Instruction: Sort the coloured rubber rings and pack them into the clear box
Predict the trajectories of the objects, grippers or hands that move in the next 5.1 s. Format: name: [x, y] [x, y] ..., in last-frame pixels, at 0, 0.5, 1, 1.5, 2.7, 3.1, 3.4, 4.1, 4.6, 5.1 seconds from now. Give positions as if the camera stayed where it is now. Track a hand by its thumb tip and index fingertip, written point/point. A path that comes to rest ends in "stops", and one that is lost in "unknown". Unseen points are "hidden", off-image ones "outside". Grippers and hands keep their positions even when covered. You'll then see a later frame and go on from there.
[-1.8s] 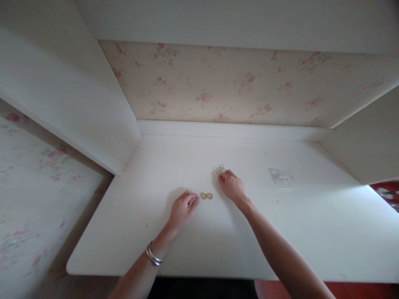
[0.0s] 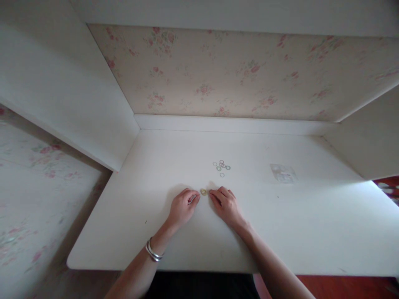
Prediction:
blue rubber ring: [222, 175] [222, 175] [222, 176] [221, 184] [217, 191] [217, 191] [217, 191] [217, 191] hidden hidden
blue rubber ring: [228, 168] [228, 168] [228, 168] [228, 168] [228, 169] [219, 190] stops
blue rubber ring: hidden hidden hidden hidden hidden [228, 170] [228, 170] [228, 170] [229, 170] [221, 183]
left hand: [199, 196]/[200, 197] [199, 196]/[200, 198] [198, 197]/[199, 198] [198, 196]/[199, 198] [199, 196]/[200, 197] [199, 196]/[200, 197] [199, 196]/[200, 198] [206, 186]/[206, 188] [231, 171]/[230, 174] [221, 183]/[220, 186]
right hand: [212, 196]/[209, 194] [216, 195]/[211, 192] [224, 178]/[222, 178] [223, 185]/[221, 187] [232, 174]/[228, 174] [224, 193]/[219, 192] [220, 195]/[216, 193] [232, 191]/[227, 189] [242, 185]/[236, 185] [240, 185]/[234, 185]

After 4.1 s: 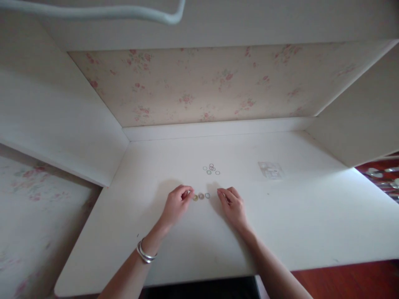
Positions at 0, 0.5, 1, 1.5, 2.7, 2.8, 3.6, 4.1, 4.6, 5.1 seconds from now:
blue rubber ring: [218, 173] [219, 173] [210, 187] [209, 196] [208, 195] [208, 195] hidden hidden hidden hidden
blue rubber ring: [213, 169] [213, 169] [213, 169] [213, 169] [218, 173] [218, 174] [208, 196] stops
green rubber ring: [209, 172] [209, 172] [209, 172] [209, 172] [209, 172] [209, 172] [209, 172] [209, 173] [212, 176] [215, 196]
left hand: [194, 191]/[195, 193] [220, 174]/[220, 177] [210, 187]/[210, 189] [210, 196]/[210, 199] [178, 212]/[180, 212] stops
right hand: [221, 193]/[216, 192] [230, 186]/[225, 187] [228, 187]/[223, 187] [227, 187]/[223, 188] [221, 176]/[219, 178] [222, 176]/[220, 178] [210, 196]/[208, 198] [210, 175]/[209, 176] [213, 179]/[211, 180] [218, 198]/[216, 197]

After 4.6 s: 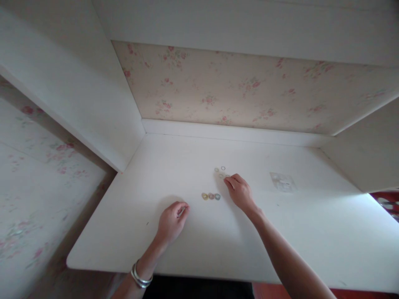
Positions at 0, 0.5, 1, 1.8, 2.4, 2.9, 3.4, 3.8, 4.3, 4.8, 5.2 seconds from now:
green rubber ring: [224, 179] [225, 198] [225, 198] [225, 198] [225, 198] [225, 198] hidden hidden hidden hidden hidden
green rubber ring: [221, 175] [221, 175] [221, 175] [224, 180] [226, 198] [225, 198] [225, 198] [225, 198] hidden hidden hidden
light green rubber ring: [216, 169] [216, 169] [216, 169] [216, 169] [216, 169] [216, 169] [217, 171] [219, 173] [226, 187] [225, 198] [224, 198]
left hand: [189, 207]/[190, 208] [189, 207]/[189, 208] [215, 193]/[214, 194] [226, 185]/[226, 187] [230, 198]/[229, 200] [198, 206]/[196, 207] stops
right hand: [226, 181]/[224, 182] [229, 200]/[226, 199] [246, 203]/[241, 201] [250, 201]/[244, 200] [249, 202]/[243, 200] [231, 187]/[227, 184] [219, 174]/[217, 173] [221, 175]/[219, 177] [228, 189]/[226, 190] [226, 202]/[225, 198] [227, 201]/[224, 200]

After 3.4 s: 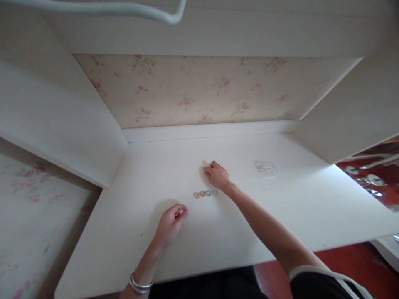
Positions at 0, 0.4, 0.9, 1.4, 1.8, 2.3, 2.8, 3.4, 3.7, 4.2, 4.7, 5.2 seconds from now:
light green rubber ring: [205, 169] [207, 170] [215, 182] [215, 193] [215, 193] [215, 193] [215, 193] [215, 193] [215, 193] [215, 193] hidden hidden
pink rubber ring: [216, 172] [216, 172] [216, 172] [216, 172] [216, 172] [216, 172] [216, 172] [201, 186] [204, 193] stops
pink rubber ring: [211, 165] [211, 165] [211, 165] [211, 165] [211, 165] [211, 165] [211, 165] [211, 165] [211, 165] [211, 165] [211, 164] [211, 175]
left hand: [188, 210]/[188, 212] [189, 211]/[189, 213] [188, 210]/[189, 211] [189, 208]/[190, 211] [189, 208]/[190, 210] [208, 188]/[209, 189] [218, 173]/[217, 175] [201, 187]/[202, 188] [203, 197]/[204, 197] [202, 196]/[203, 196] [186, 199]/[186, 199] [185, 199]/[186, 199]
right hand: [206, 171]/[205, 171] [208, 172]/[207, 175] [216, 184]/[215, 185] [217, 196]/[215, 193] [217, 195]/[214, 195] [232, 192]/[229, 192] [232, 191]/[228, 191] [231, 192]/[227, 192] [230, 193]/[226, 192] [230, 192]/[226, 192] [213, 170]/[211, 168] [211, 176]/[209, 179]

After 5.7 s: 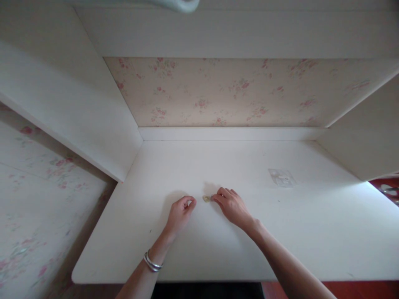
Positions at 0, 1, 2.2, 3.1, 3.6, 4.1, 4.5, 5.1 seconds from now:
clear compartment box: [282, 179] [287, 179] [210, 178] stops
clear box lid: [282, 177] [287, 177] [210, 175] [223, 168] [250, 180] [257, 182] [258, 186] [258, 186]
left hand: [195, 201]/[195, 203] [195, 201]/[195, 203] [211, 188]/[207, 171] [211, 186]/[207, 169] [210, 190]/[207, 172] [209, 191]/[207, 172] [203, 189]/[202, 177] [206, 202]/[208, 200]
right hand: [216, 199]/[213, 200] [272, 175]/[280, 170] [210, 178]/[214, 168] [230, 168]/[228, 169] [262, 180]/[258, 180] [268, 184]/[266, 177] [267, 185]/[268, 179] [235, 188]/[232, 189]

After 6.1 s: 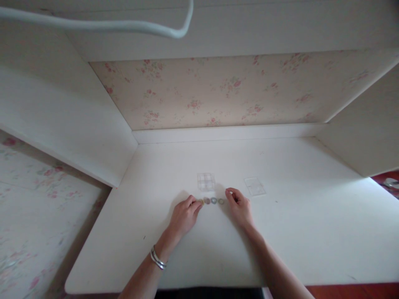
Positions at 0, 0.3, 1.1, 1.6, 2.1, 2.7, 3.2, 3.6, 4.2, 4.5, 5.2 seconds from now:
yellow rubber ring: [201, 201] [202, 201] [204, 177] stops
yellow rubber ring: hidden hidden [202, 203] [200, 203] [207, 186] [210, 180] [204, 178] stops
yellow rubber ring: hidden hidden hidden hidden [200, 203] [200, 202] [196, 201] [199, 184] [201, 179] stops
yellow rubber ring: hidden hidden hidden hidden hidden hidden [200, 203] [201, 204] [202, 203] [205, 197] [212, 183]
left hand: [201, 206]/[203, 205] [201, 203]/[203, 203] [193, 188]/[195, 187] [190, 194]/[192, 193] [195, 203]/[198, 199] [198, 208]/[200, 208] [195, 199]/[197, 200] [197, 185]/[198, 186] [195, 188]/[196, 188] [199, 207]/[202, 207] [199, 209]/[201, 212]
right hand: [227, 192]/[225, 192] [228, 192]/[225, 193] [221, 198]/[218, 196] [202, 206]/[202, 207] [207, 188]/[205, 189] [210, 181]/[208, 182] [207, 209]/[204, 209] [202, 209]/[201, 209] [204, 208]/[202, 209] [208, 199]/[205, 198] [214, 183]/[212, 183]

